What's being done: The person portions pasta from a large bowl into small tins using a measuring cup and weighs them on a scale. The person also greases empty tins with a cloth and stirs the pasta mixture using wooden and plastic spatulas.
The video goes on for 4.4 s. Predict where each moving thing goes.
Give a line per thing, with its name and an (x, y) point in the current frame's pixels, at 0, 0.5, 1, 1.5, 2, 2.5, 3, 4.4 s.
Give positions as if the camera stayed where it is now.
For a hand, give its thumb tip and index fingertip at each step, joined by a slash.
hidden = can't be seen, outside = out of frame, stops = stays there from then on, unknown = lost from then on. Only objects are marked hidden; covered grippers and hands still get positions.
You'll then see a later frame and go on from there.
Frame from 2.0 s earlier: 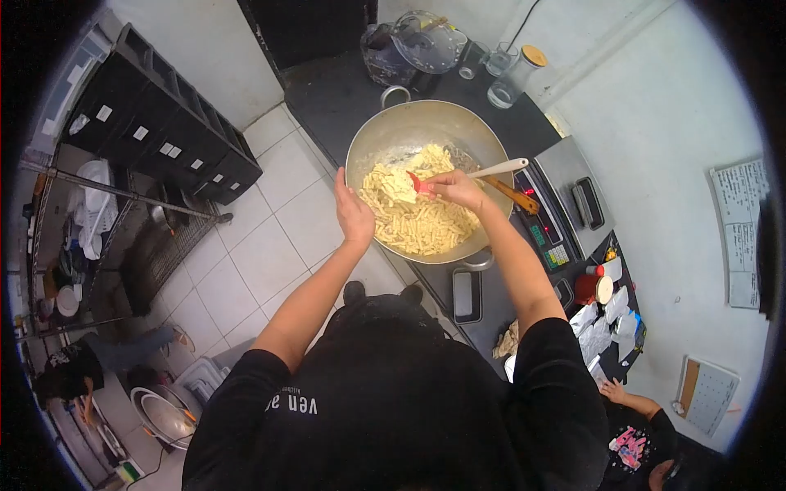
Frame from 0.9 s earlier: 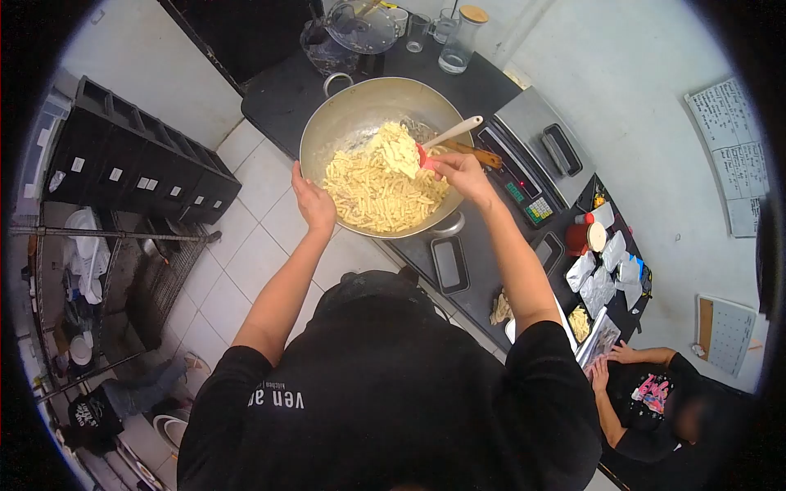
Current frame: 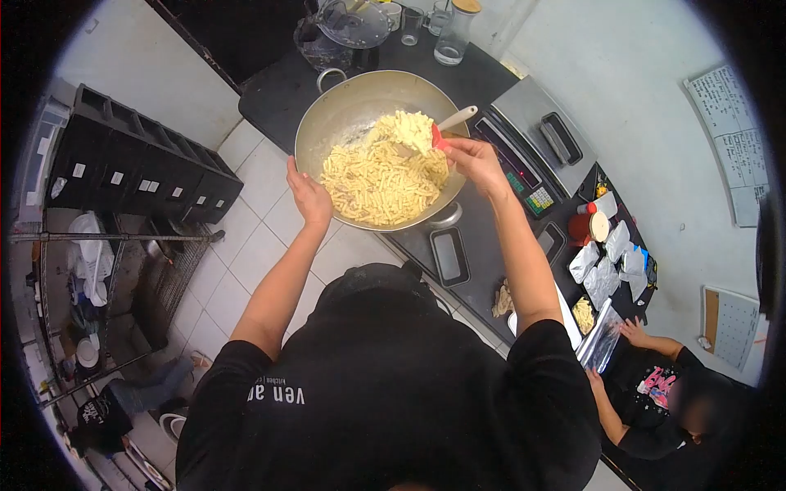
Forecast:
red measuring cup: (425, 135) (437, 136) (584, 125) (582, 133) (585, 133) (584, 138) (364, 127) (385, 156)
right hand: (446, 151)/(439, 147) (456, 152)/(449, 148) (593, 147)/(590, 143) (585, 150)/(588, 146) (592, 161)/(591, 148) (590, 154)/(588, 153) (386, 128)/(379, 128) (412, 157)/(405, 162)

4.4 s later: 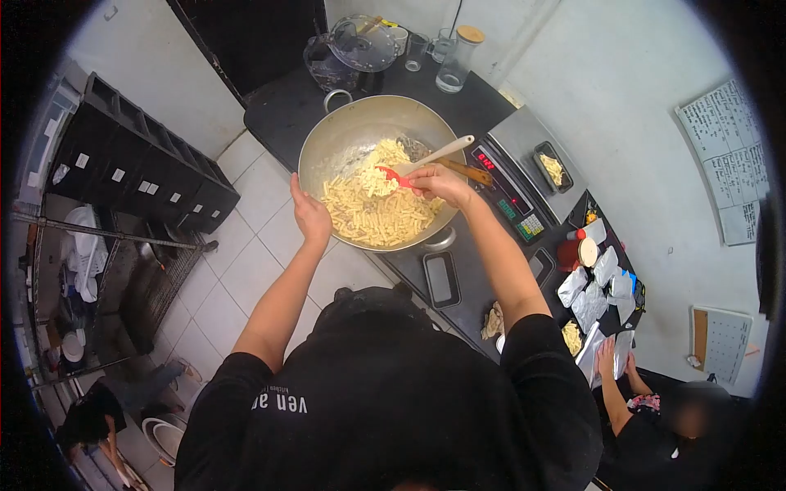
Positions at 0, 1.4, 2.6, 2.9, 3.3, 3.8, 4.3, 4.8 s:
red measuring cup: (386, 179) (575, 157) (573, 166) (565, 152) (571, 161) (562, 153) (574, 173) (572, 155)
right hand: (411, 181)/(404, 186) (583, 173)/(586, 169) (576, 175)/(576, 179) (568, 164)/(568, 166) (579, 182)/(579, 176) (574, 173)/(572, 169) (589, 190)/(586, 184) (579, 175)/(577, 174)

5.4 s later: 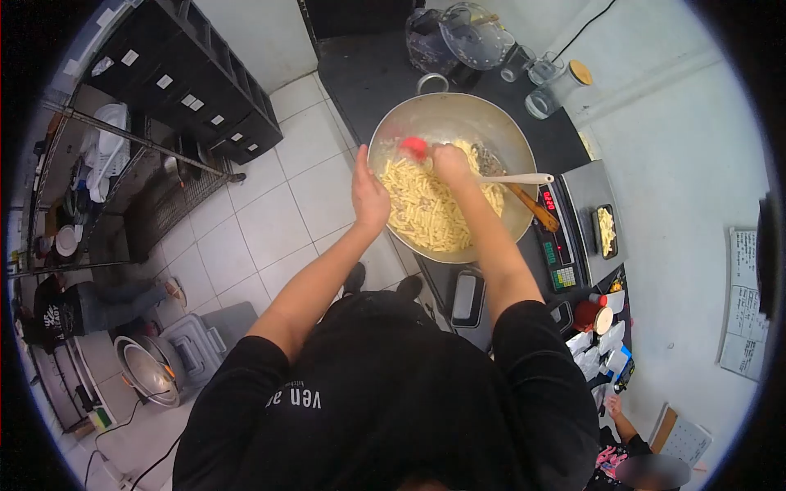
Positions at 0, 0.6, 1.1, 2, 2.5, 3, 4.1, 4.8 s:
red measuring cup: (414, 149) (424, 174) (469, 180) (624, 239) (625, 240) (626, 249) (622, 219) (444, 149)
right hand: (436, 160)/(430, 152) (451, 183)/(445, 179) (497, 198)/(486, 193) (626, 258)/(627, 254) (624, 258)/(625, 253) (628, 270)/(627, 263) (621, 242)/(624, 233) (456, 155)/(462, 156)

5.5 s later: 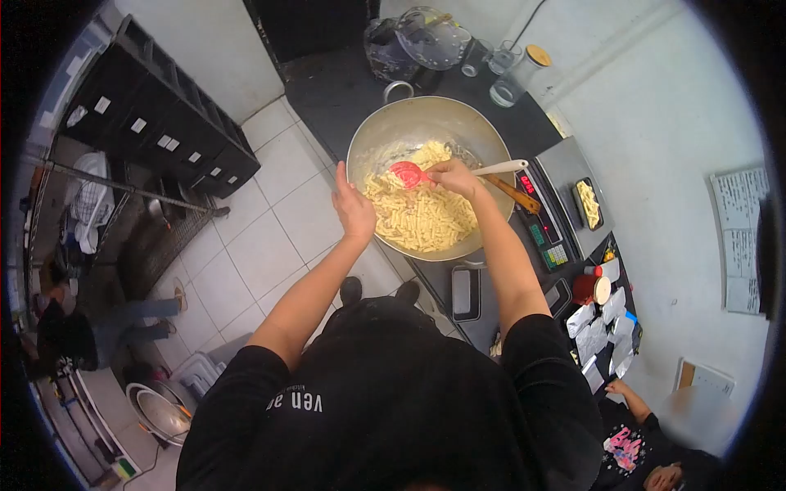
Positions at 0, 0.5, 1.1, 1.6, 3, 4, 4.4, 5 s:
red measuring cup: (408, 174) (458, 178) (615, 209) (609, 202) (613, 216) (626, 209) (621, 207) (463, 149)
right hand: (429, 177)/(425, 176) (480, 189)/(474, 187) (624, 225)/(623, 220) (619, 216)/(615, 210) (617, 230)/(619, 226) (627, 231)/(627, 227) (623, 230)/(624, 227) (494, 165)/(486, 155)

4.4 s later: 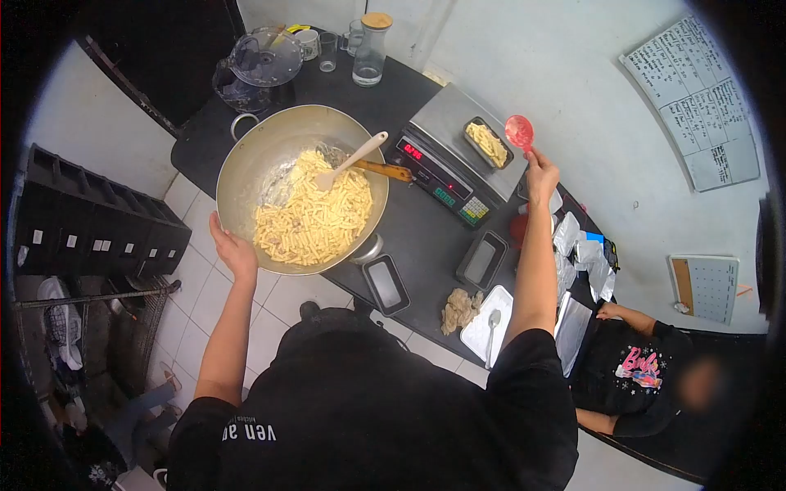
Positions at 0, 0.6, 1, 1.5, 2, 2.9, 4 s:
red measuring cup: (519, 131) (309, 152) (282, 164) (273, 174) (269, 192) (280, 178) (498, 122)
right hand: (531, 154)/(532, 150) (341, 153)/(331, 147) (287, 172)/(290, 172) (289, 175)/(287, 174) (281, 190)/(280, 189) (303, 174)/(305, 169) (508, 134)/(507, 130)

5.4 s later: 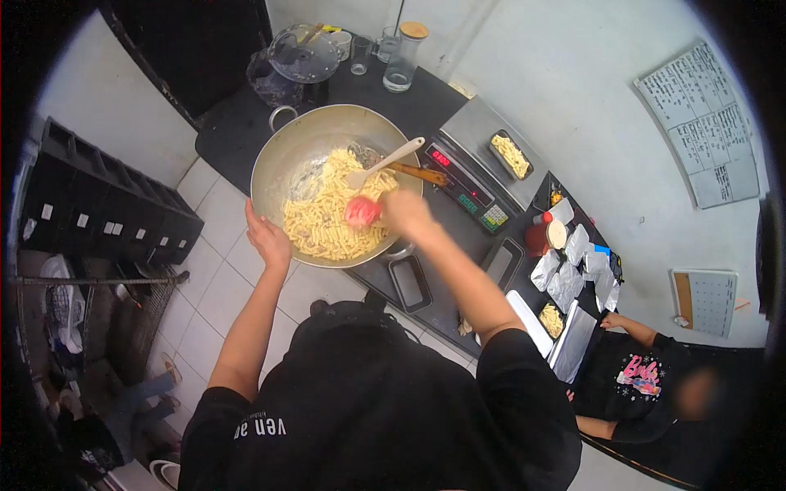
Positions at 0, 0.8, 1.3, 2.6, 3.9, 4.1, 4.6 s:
small dark loaf tin: (510, 155) (510, 155) (506, 151) (551, 362) stops
right hand: (389, 214)/(387, 209) (513, 148)/(542, 134) (503, 172)/(528, 138) (540, 371)/(565, 370) (528, 338)/(539, 329) (502, 304)/(506, 289) (477, 249)/(478, 236)

